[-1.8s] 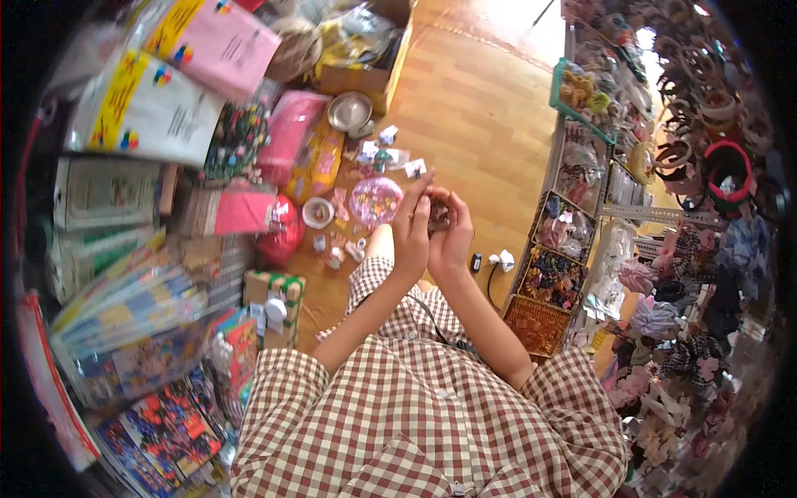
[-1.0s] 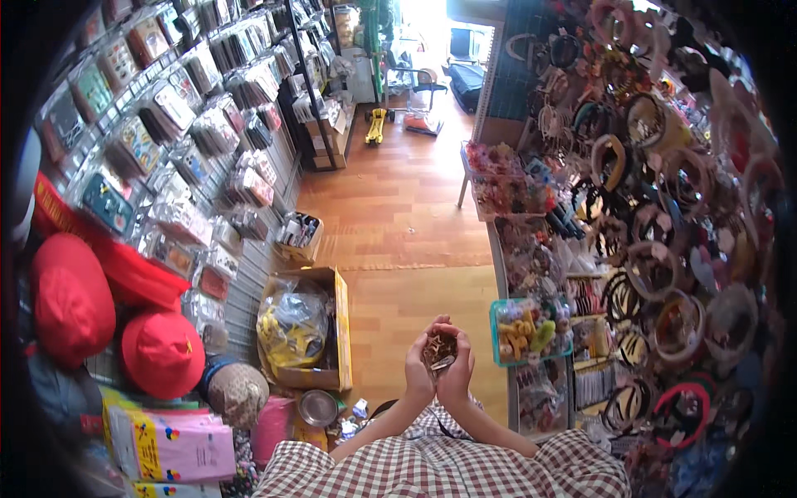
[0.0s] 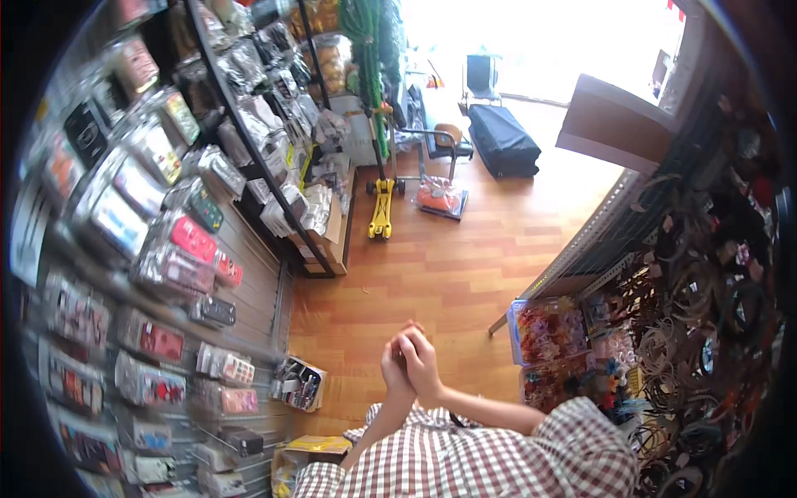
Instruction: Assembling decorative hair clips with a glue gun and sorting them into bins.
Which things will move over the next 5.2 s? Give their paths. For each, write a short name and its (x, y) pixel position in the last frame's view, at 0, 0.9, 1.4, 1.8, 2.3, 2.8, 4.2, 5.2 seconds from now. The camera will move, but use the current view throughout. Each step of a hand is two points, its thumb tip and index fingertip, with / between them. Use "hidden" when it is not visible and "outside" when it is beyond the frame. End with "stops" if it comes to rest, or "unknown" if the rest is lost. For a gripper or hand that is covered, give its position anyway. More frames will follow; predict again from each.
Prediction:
bunch of gold metal hair clips: (402, 355) (460, 141) (492, 119) (526, 131) hidden hidden (740, 234) (738, 227)
left hand: (388, 340)/(406, 325) (454, 137)/(471, 136) (491, 121)/(504, 122) (539, 143)/(549, 149) (596, 160)/(599, 163) (638, 219)/(639, 223) (741, 231)/(745, 237) (737, 222)/(738, 229)
right hand: (403, 339)/(399, 344) (451, 129)/(455, 134) (485, 106)/(493, 107) (521, 115)/(528, 118) (595, 138)/(600, 140) (659, 174)/(662, 175) (745, 239)/(748, 240) (746, 238)/(747, 237)

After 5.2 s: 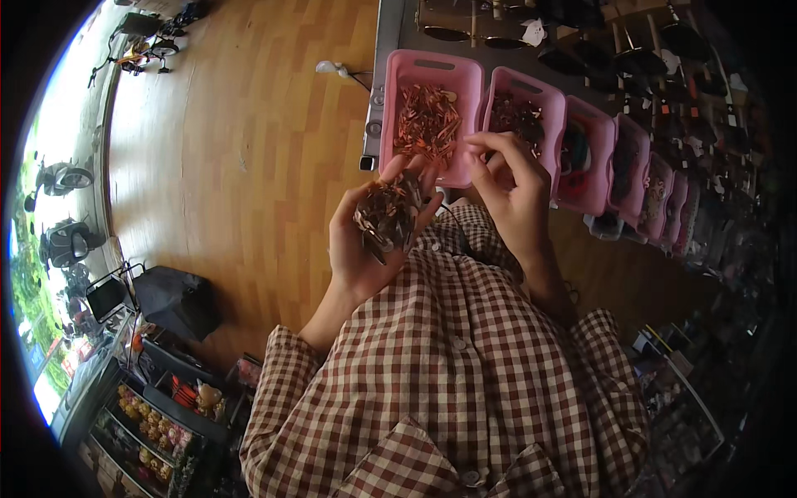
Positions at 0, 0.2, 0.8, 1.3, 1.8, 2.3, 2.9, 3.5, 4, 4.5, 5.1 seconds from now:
bunch of gold metal hair clips: (389, 215) (409, 211) (391, 189) (421, 202) (452, 195) (420, 158) (381, 137) (389, 135) (375, 131) (380, 140) (367, 177)
left hand: (363, 184)/(396, 155) (389, 178)/(428, 154) (372, 152)/(406, 118) (411, 162)/(441, 155) (445, 155)/(488, 147) (401, 120)/(444, 89) (360, 107)/(388, 66) (365, 100)/(399, 61) (356, 105)/(381, 67) (355, 110)/(379, 74) (335, 155)/(354, 104)
right hand: (467, 157)/(472, 135) (445, 180)/(447, 153) (479, 138)/(487, 117) (449, 192)/(440, 173) (496, 194)/(500, 183) (486, 172)/(512, 140) (428, 159)/(446, 127) (438, 146)/(451, 129) (458, 151)/(458, 145) (448, 148)/(460, 122) (435, 151)/(434, 131)

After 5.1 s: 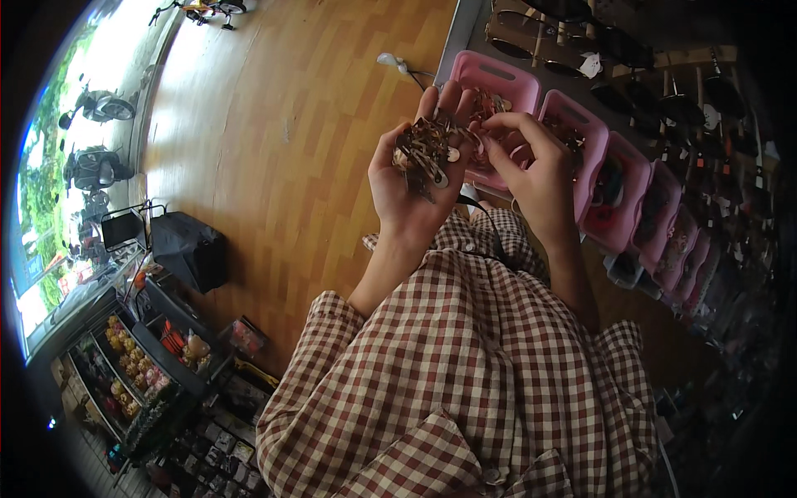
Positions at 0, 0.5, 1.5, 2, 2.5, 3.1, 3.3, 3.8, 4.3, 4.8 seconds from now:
bunch of gold metal hair clips: (425, 151) (417, 187) (506, 209) (538, 206) (549, 212) (541, 214) (537, 214) (538, 220) (533, 222) (523, 222)
long metal hair clip: hidden (537, 141) (517, 153) stops
left hand: (402, 124)/(428, 86) (389, 170)/(397, 127) (490, 189)/(518, 146) (526, 185)/(551, 148) (523, 188)/(552, 177) (518, 192)/(549, 174) (517, 192)/(548, 174) (519, 190)/(546, 184) (524, 190)/(558, 171) (508, 187)/(542, 165)
right hand: (488, 143)/(491, 125) (537, 152)/(536, 132) (530, 199)/(529, 174) (562, 185)/(563, 169) (564, 193)/(564, 170) (567, 171)/(569, 159) (572, 164)/(574, 147) (558, 195)/(562, 187) (571, 186)/(575, 166) (554, 210)/(553, 182)

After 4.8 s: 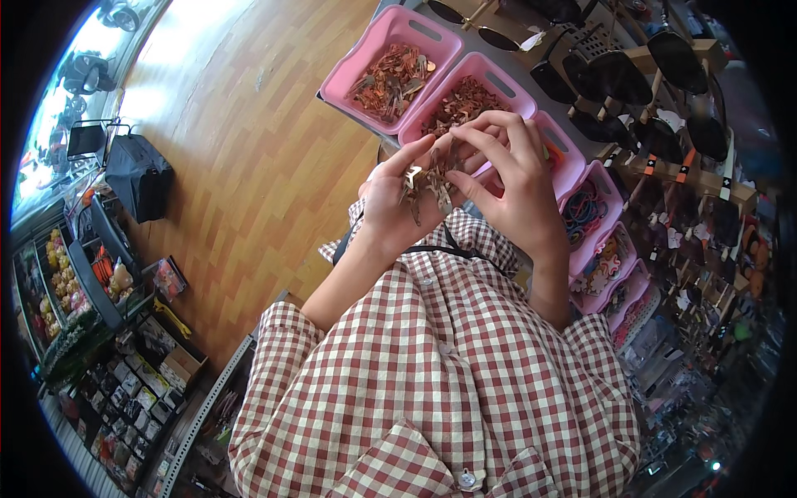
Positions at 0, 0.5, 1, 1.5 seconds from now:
bunch of gold metal hair clips: (430, 182) (428, 164) (390, 107) (375, 103)
left hand: (420, 140)/(465, 132) (418, 124)/(463, 104) (365, 80)/(400, 41) (350, 79)/(380, 39)
right hand: (462, 171)/(464, 137) (452, 185)/(449, 135) (422, 126)/(434, 108) (409, 93)/(419, 89)

